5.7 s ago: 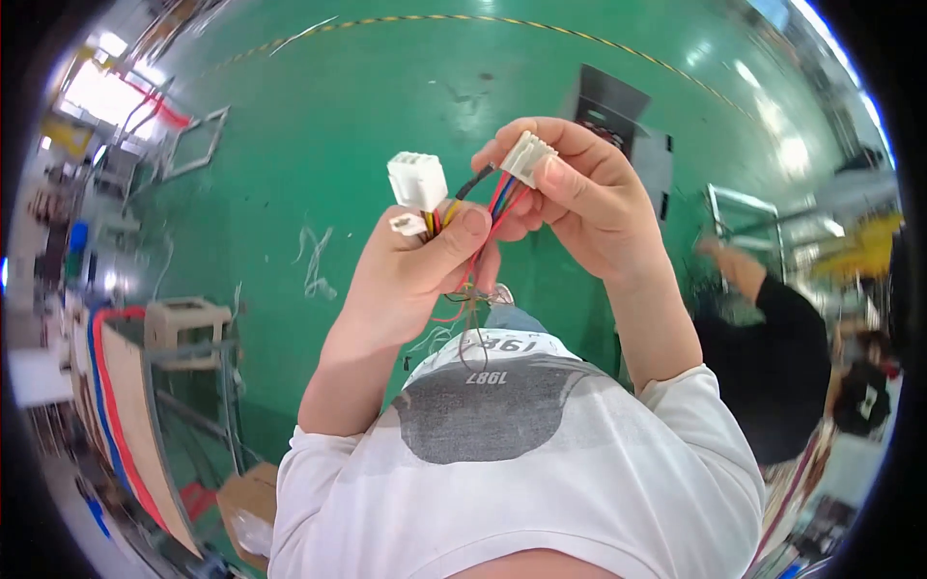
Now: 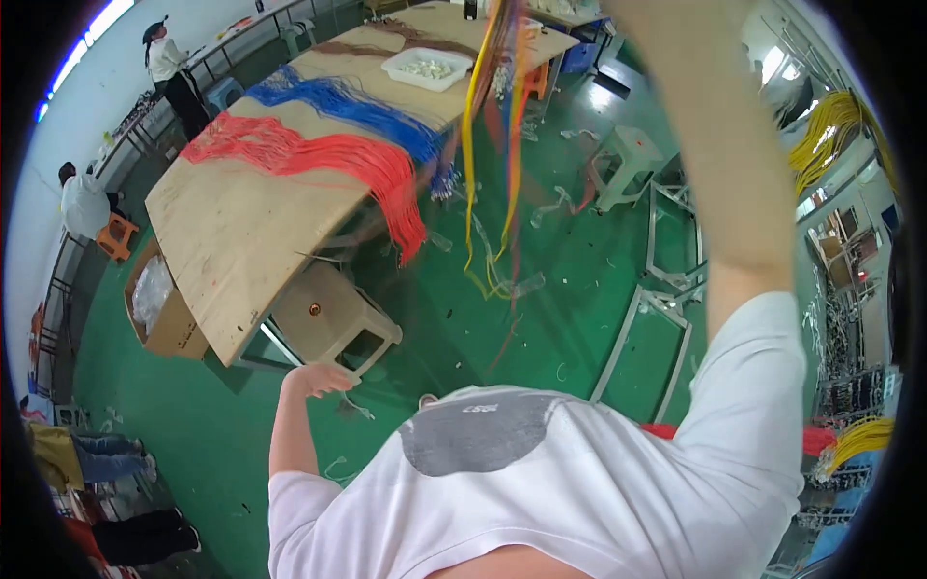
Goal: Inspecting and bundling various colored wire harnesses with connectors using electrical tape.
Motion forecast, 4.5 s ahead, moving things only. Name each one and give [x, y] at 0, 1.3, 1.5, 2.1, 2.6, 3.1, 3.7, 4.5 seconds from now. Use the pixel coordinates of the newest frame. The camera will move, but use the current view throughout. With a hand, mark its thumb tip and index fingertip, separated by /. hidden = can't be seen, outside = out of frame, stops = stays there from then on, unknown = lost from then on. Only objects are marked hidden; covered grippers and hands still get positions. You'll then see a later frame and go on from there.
multicolored wire harness with white connectors: [495, 87] [587, 116] [599, 100] [528, 78] [483, 57] [549, 37] [547, 34] [554, 29]
left hand: [331, 344]/[330, 341] [580, 114]/[605, 140] [597, 96]/[615, 117] [537, 79]/[549, 88] [493, 62]/[496, 66] [553, 42]/[557, 46] [554, 34]/[558, 36] [545, 27]/[549, 29]
right hand: outside [616, 96]/[595, 90] [627, 85]/[607, 79] [547, 72]/[538, 73] [500, 54]/[495, 50] [557, 34]/[552, 32] [559, 29]/[552, 34] [548, 40]/[550, 38]

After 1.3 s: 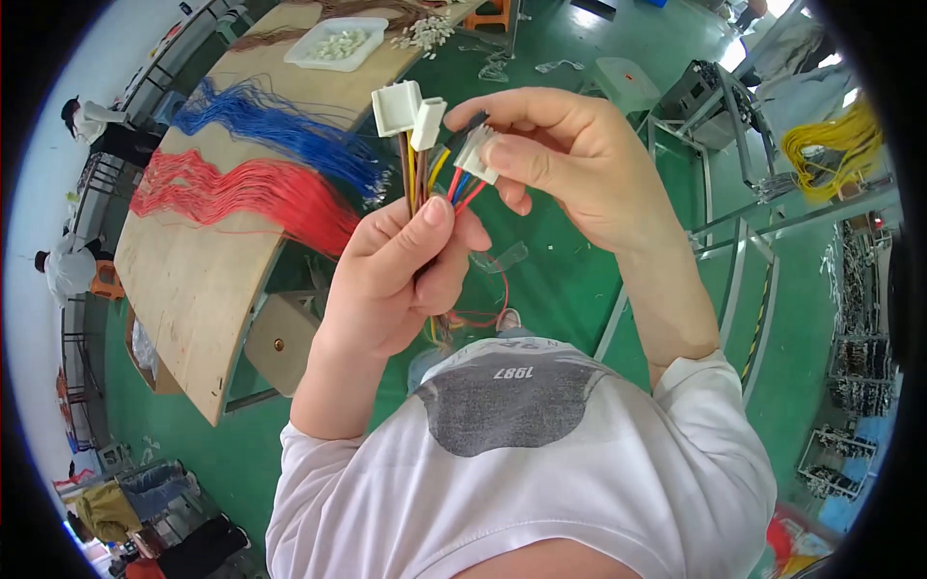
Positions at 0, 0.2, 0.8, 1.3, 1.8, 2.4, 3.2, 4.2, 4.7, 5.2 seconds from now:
multicolored wire harness with white connectors: [435, 203] [482, 129] [424, 61] [380, 34] outside outside outside outside outside outside
left hand: [422, 200]/[478, 236] [479, 121]/[522, 148] [435, 60]/[457, 68] [396, 35]/[403, 39] outside outside outside outside outside outside
right hand: [492, 141]/[459, 125] [541, 79]/[507, 69] [451, 45]/[441, 47] [402, 23]/[397, 19] outside outside outside outside outside outside

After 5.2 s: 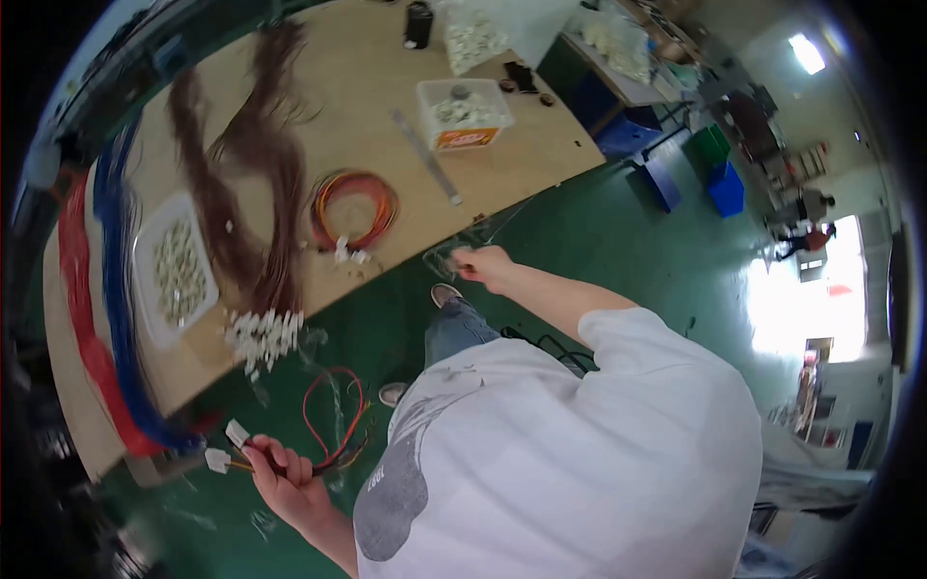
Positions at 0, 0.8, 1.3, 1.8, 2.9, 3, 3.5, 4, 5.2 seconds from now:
multicolored wire harness with white connectors: [282, 463] [472, 142] [509, 124] [508, 139] [495, 171] [491, 176] [448, 226] [345, 526] outside
nearly empty tape roll: [461, 261] [583, 218] [612, 190] [536, 125] [515, 108] [515, 108] [515, 108] hidden hidden
black electrical tape roll: [461, 91] [461, 91] [461, 91] [461, 91] [474, 84] hidden hidden hidden [148, 365]
black electrical tape roll: [546, 100] [546, 100] [546, 100] [546, 100] [546, 100] [544, 100] [536, 100] [521, 66] hidden
left hand: [246, 451]/[261, 443] [460, 122]/[470, 135] [499, 110]/[508, 122] [490, 126]/[504, 136] [474, 160]/[490, 167] [474, 166]/[488, 172] [428, 214]/[446, 214] [317, 528]/[323, 515] unknown
right hand: [454, 252]/[459, 262] [570, 226]/[569, 233] [597, 194]/[602, 201] [531, 124]/[530, 123] [476, 104]/[475, 102] [509, 94]/[510, 92] [531, 106]/[534, 101] [504, 72]/[519, 72] [172, 359]/[170, 346]

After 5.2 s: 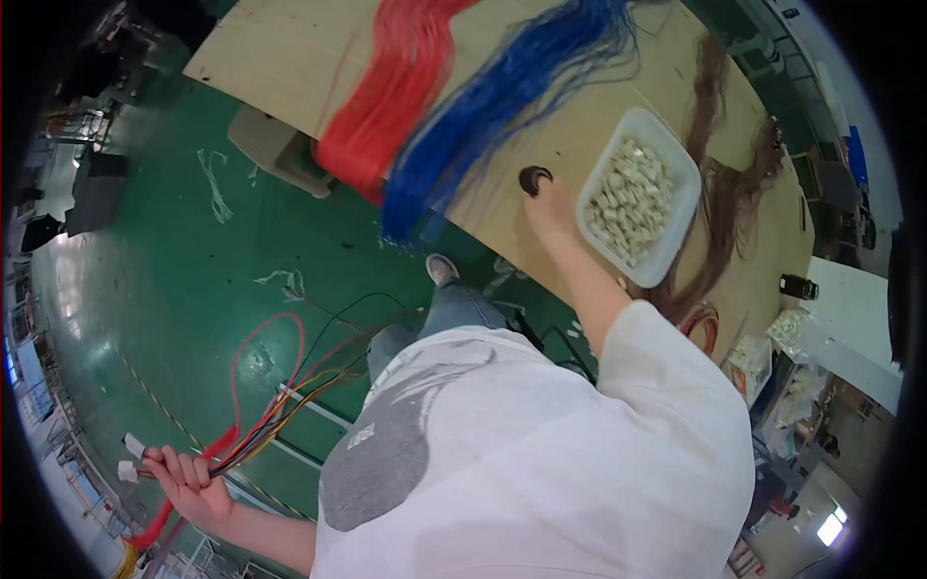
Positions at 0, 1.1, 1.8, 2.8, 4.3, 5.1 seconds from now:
multicolored wire harness with white connectors: [203, 469] [111, 256] [124, 158] [105, 356] [92, 321] [100, 340]
black electrical tape roll: [535, 179] [302, 65] stops
black electrical tape roll: hidden [349, 30] [314, 31] stops
black electrical tape roll: hidden hidden [179, 91] [95, 322] [102, 281] [115, 297]
left hand: [149, 464]/[157, 456] [103, 242]/[109, 240] [125, 144]/[139, 142] [100, 336]/[102, 335] [89, 303]/[99, 300] [99, 321]/[104, 321]
right hand: [529, 192]/[540, 182] [346, 50]/[363, 40] [183, 95]/[183, 99] [99, 324]/[90, 318] [94, 297]/[102, 294] [110, 308]/[116, 308]

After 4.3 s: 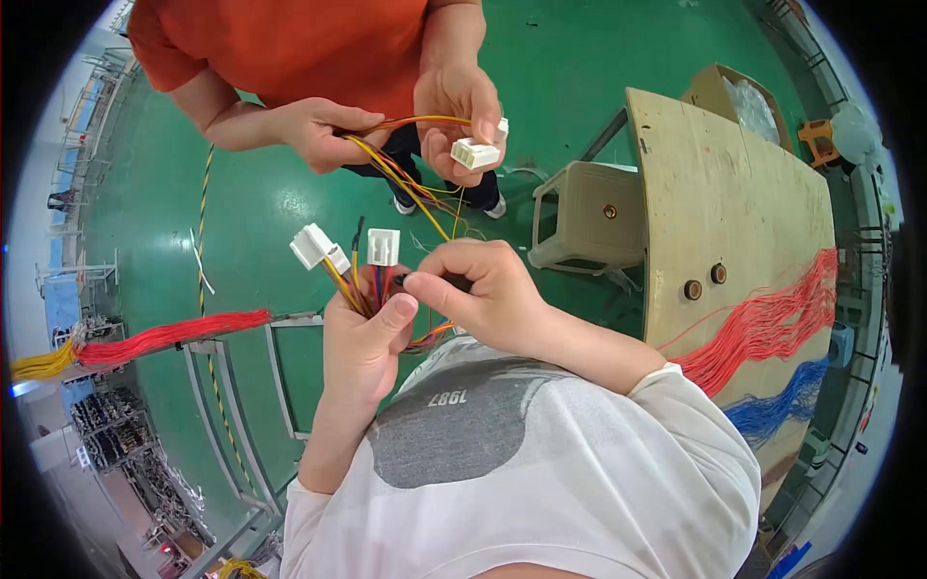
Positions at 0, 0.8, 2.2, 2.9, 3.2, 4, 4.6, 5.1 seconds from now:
multicolored wire harness with white connectors: [369, 301] [352, 334] [363, 330] [372, 329] [373, 329] [406, 317] [404, 302] [403, 301]
black electrical tape roll: [446, 284] [429, 308] [441, 296] [440, 303] [444, 303] [498, 310] [496, 313] [487, 304]
left hand: [404, 294]/[401, 279] [379, 312]/[380, 311] [373, 303]/[387, 286] [394, 302]/[391, 280] [395, 312]/[398, 294] [422, 315]/[428, 309] [427, 294]/[431, 300] [430, 294]/[430, 298]
right hand: [415, 289]/[423, 292] [413, 317]/[412, 315] [446, 290]/[445, 300] [427, 299]/[411, 297] [431, 297]/[417, 295] [489, 268]/[475, 287] [489, 264]/[478, 285] [478, 255]/[469, 278]

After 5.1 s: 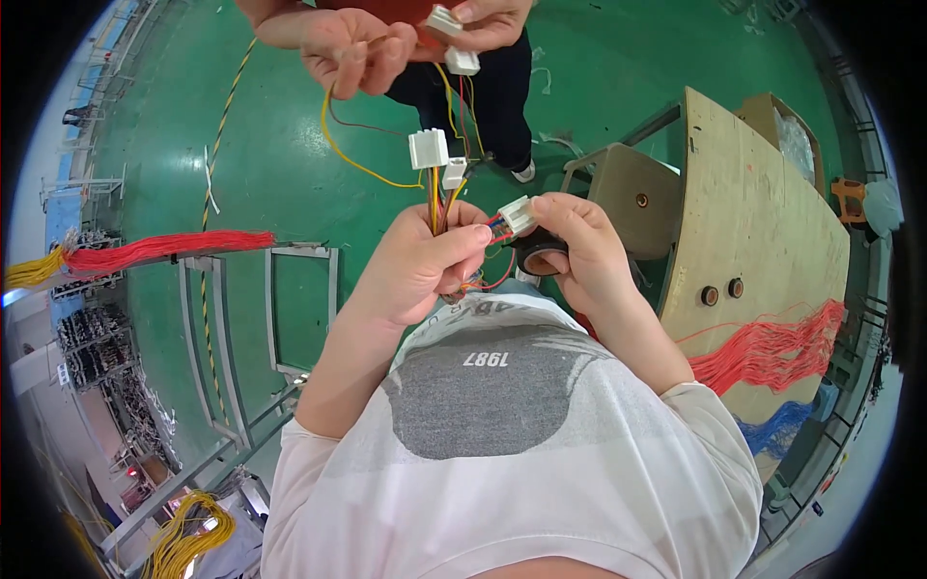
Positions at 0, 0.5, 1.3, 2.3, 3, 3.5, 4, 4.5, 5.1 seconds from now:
multicolored wire harness with white connectors: [452, 232] [418, 156] [414, 163] [411, 162] [458, 166] [383, 174] [160, 253] [126, 171] [146, 93]
black electrical tape roll: [542, 253] [520, 190] [549, 143] [543, 139] [564, 160] hidden hidden hidden hidden
left hand: [486, 229]/[483, 233] [451, 134]/[456, 146] [437, 138]/[441, 165] [431, 136]/[434, 161] [470, 154]/[476, 179] [381, 147]/[392, 174] [115, 249]/[125, 240] [96, 163]/[107, 164] [124, 92]/[132, 93]
right hand: [543, 200]/[527, 222] [534, 146]/[509, 161] [555, 92]/[545, 102] [548, 90]/[543, 105] [574, 115]/[564, 129] [711, 226]/[726, 214] [712, 232]/[720, 225] [502, 194]/[508, 200] outside

